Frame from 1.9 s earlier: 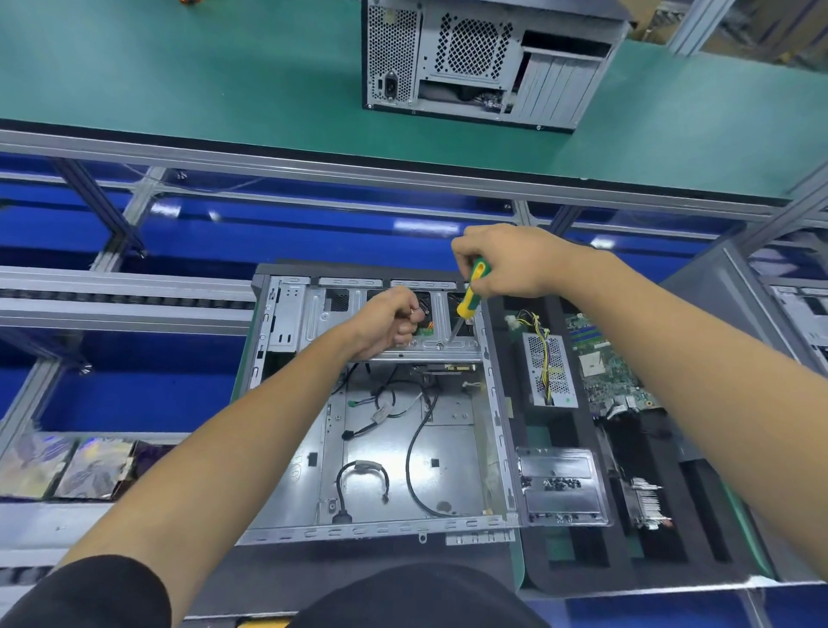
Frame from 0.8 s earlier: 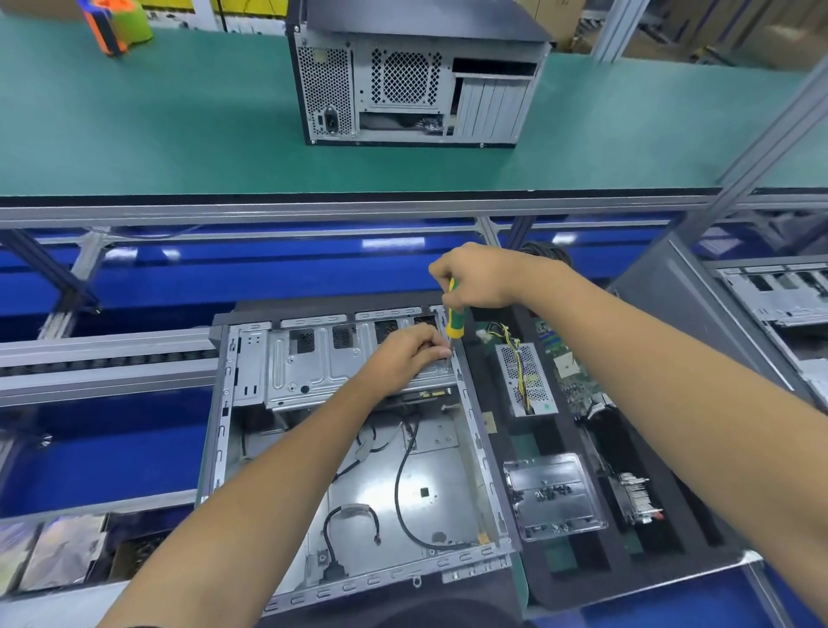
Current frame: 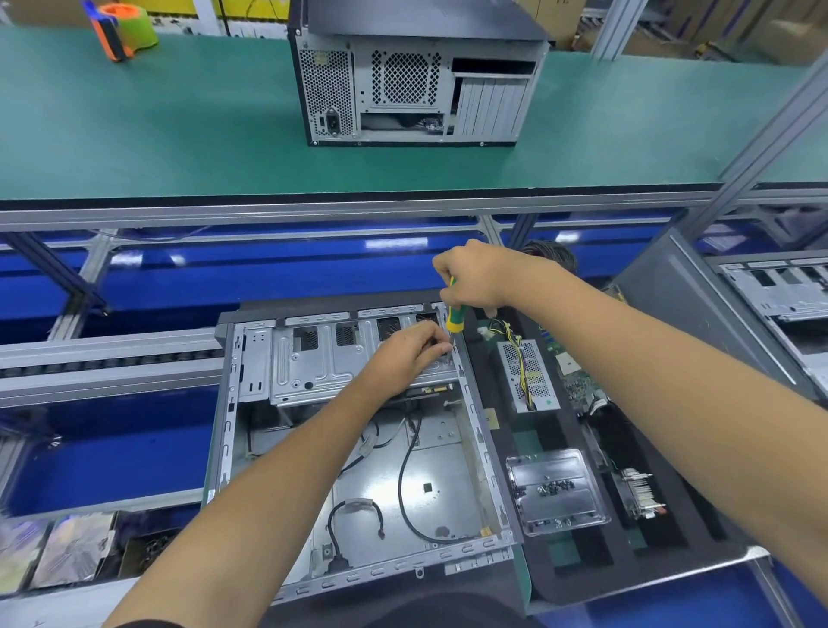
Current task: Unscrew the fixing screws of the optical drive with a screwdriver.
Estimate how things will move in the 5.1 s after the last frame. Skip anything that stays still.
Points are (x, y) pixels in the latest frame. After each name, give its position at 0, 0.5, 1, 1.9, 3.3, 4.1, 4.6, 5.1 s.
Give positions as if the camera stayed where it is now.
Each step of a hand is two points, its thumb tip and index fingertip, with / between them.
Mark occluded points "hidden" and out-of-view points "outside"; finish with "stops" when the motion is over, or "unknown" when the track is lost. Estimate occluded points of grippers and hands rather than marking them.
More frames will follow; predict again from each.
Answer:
left hand: (448, 345)/(444, 349) (450, 349)/(447, 354) (452, 353)/(445, 357) (466, 386)/(441, 358) (441, 366)/(437, 357) (449, 360)/(436, 353) stops
right hand: (451, 292)/(462, 289) (460, 279)/(474, 300) (463, 303)/(457, 295) (440, 296)/(455, 307) (450, 311)/(448, 301) (449, 288)/(452, 288) (457, 307)/(450, 297) (460, 305)/(437, 302)

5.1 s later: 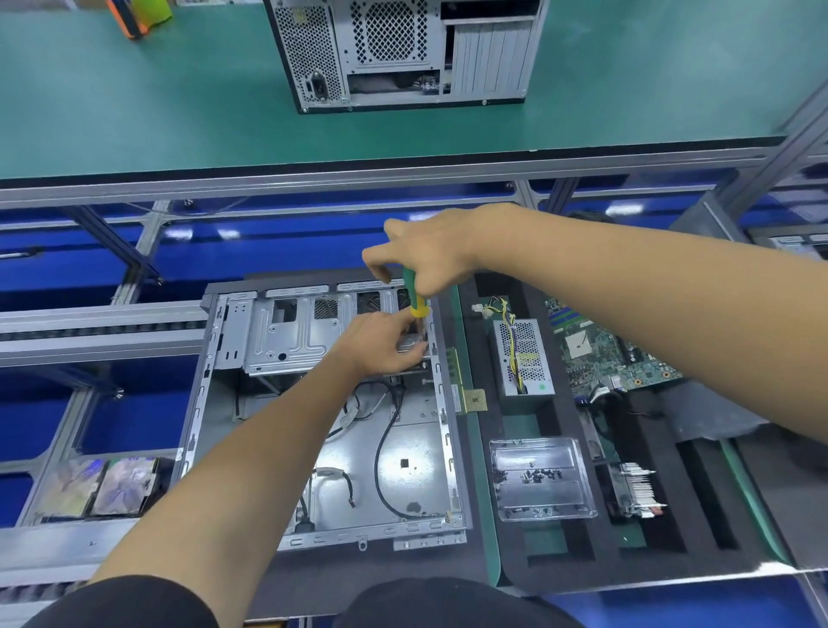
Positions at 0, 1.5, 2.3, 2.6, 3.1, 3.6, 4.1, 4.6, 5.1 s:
green and yellow screwdriver: (417, 299) (421, 304) (431, 288) (423, 287) (420, 286) (418, 288) (423, 288) (423, 293) (428, 301)
left hand: (422, 342)/(413, 329) (418, 339)/(399, 334) (413, 338)/(411, 346) (424, 346)/(413, 342) (422, 333)/(416, 333) (420, 329)/(417, 333) (422, 330)/(418, 332) (427, 341)/(416, 334) (426, 344)/(418, 339)
right hand: (417, 279)/(394, 277) (420, 293)/(415, 283) (446, 263)/(421, 277) (430, 271)/(421, 268) (416, 268)/(425, 264) (406, 265)/(418, 264) (407, 258)/(425, 265) (429, 273)/(413, 280) (410, 279)/(416, 262)

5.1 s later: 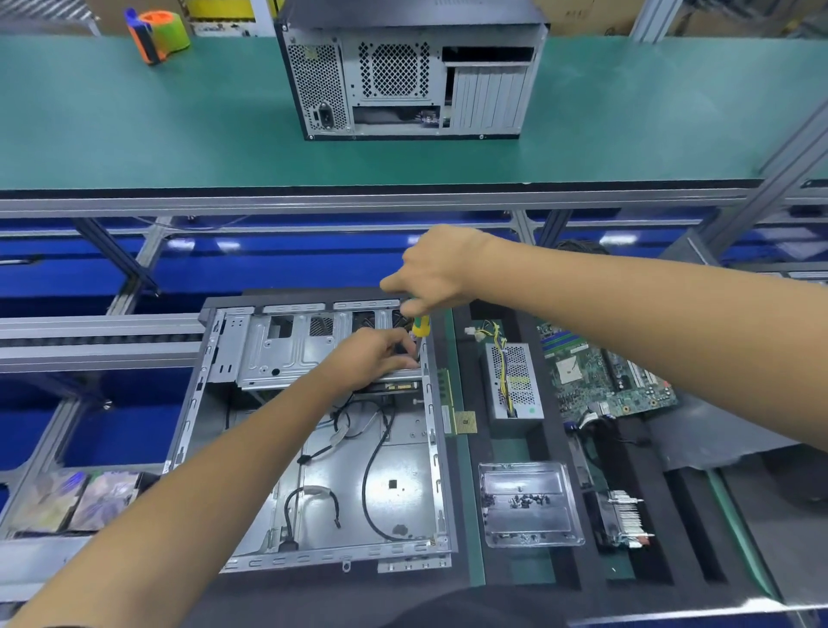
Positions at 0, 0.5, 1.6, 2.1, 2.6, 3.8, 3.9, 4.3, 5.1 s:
green and yellow screwdriver: (420, 322) (416, 324) (410, 324) (418, 309) (426, 308) (410, 304) stops
left hand: (418, 365)/(410, 360) (412, 362)/(407, 358) (406, 356)/(394, 357) (408, 352)/(400, 347) (397, 350)/(399, 342) (413, 357)/(408, 349) (414, 351)/(410, 350) (420, 354)/(410, 353) (419, 348)/(413, 352)
right hand: (404, 301)/(410, 285) (421, 310)/(405, 305) (429, 304)/(403, 307) (434, 282)/(411, 289) (438, 286)/(419, 285) (415, 287)/(414, 273) (413, 287)/(412, 273) (409, 287)/(422, 277) (400, 285)/(419, 280)

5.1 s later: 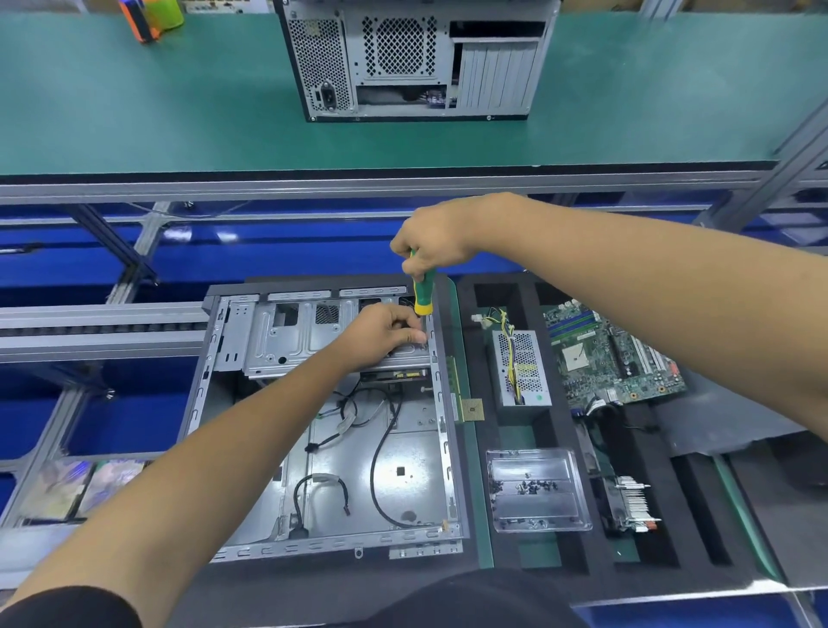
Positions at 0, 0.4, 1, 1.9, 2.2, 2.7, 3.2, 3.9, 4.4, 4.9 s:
green and yellow screwdriver: (423, 294) (426, 299) (428, 309) (432, 309) (435, 302) (435, 309) (421, 305) (417, 309) (428, 301) (433, 291)
left hand: (428, 335)/(421, 339) (431, 347)/(419, 341) (429, 358)/(419, 343) (429, 354)/(419, 344) (417, 329)/(416, 339) (416, 324)/(411, 341) (416, 345)/(415, 346) stops
right hand: (409, 271)/(429, 266) (416, 278)/(422, 273) (424, 290)/(423, 284) (436, 298)/(428, 289) (453, 291)/(433, 287) (424, 277)/(440, 280) (429, 293)/(408, 283) (422, 304)/(405, 291) (446, 291)/(428, 275) (449, 280)/(436, 263)

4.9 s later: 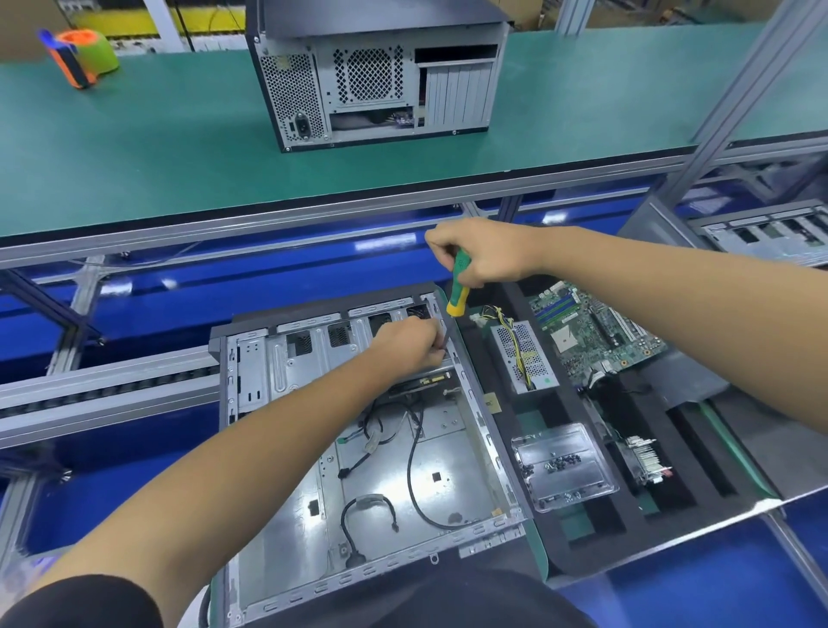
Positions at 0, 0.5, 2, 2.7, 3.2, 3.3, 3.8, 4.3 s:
green and yellow screwdriver: (458, 294) (451, 294) (475, 277) (458, 268) (443, 264) stops
left hand: (438, 346)/(435, 344) (438, 350)/(433, 347) (428, 341)/(429, 339) (413, 324)/(405, 346) (422, 302)/(424, 319) (426, 303)/(427, 318) (432, 325)/(429, 323) (434, 329)/(427, 325)
right hand: (471, 281)/(458, 267) (457, 289)/(448, 273) (472, 309)/(477, 311) (448, 299)/(452, 304) (436, 294)/(437, 293) (435, 296)/(436, 298) stops

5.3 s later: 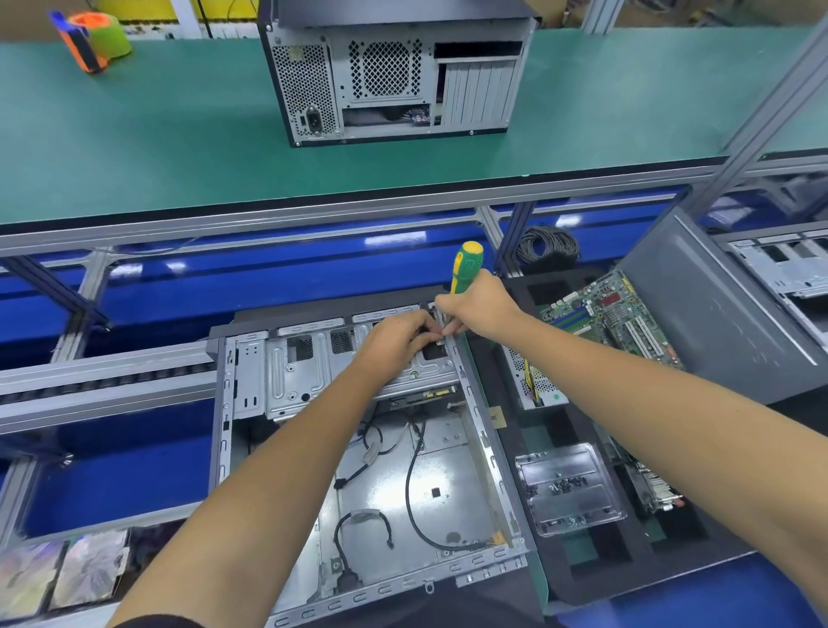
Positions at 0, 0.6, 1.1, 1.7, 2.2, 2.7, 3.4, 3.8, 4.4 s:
green and yellow screwdriver: (463, 278) (463, 283) (436, 291) (432, 300) (440, 302) (451, 292) (449, 295) stops
left hand: (435, 337)/(434, 335) (440, 338)/(435, 335) (443, 336)/(435, 337) (443, 333)/(430, 340) (450, 346)/(434, 339) (445, 345)/(436, 336) stops
right hand: (442, 304)/(456, 302) (439, 301)/(458, 308) (425, 320)/(438, 318) (422, 287)/(438, 278) (431, 278)/(438, 284) (462, 278)/(449, 279) (450, 290)/(430, 276) (439, 277)/(445, 274) (448, 287)/(441, 275)

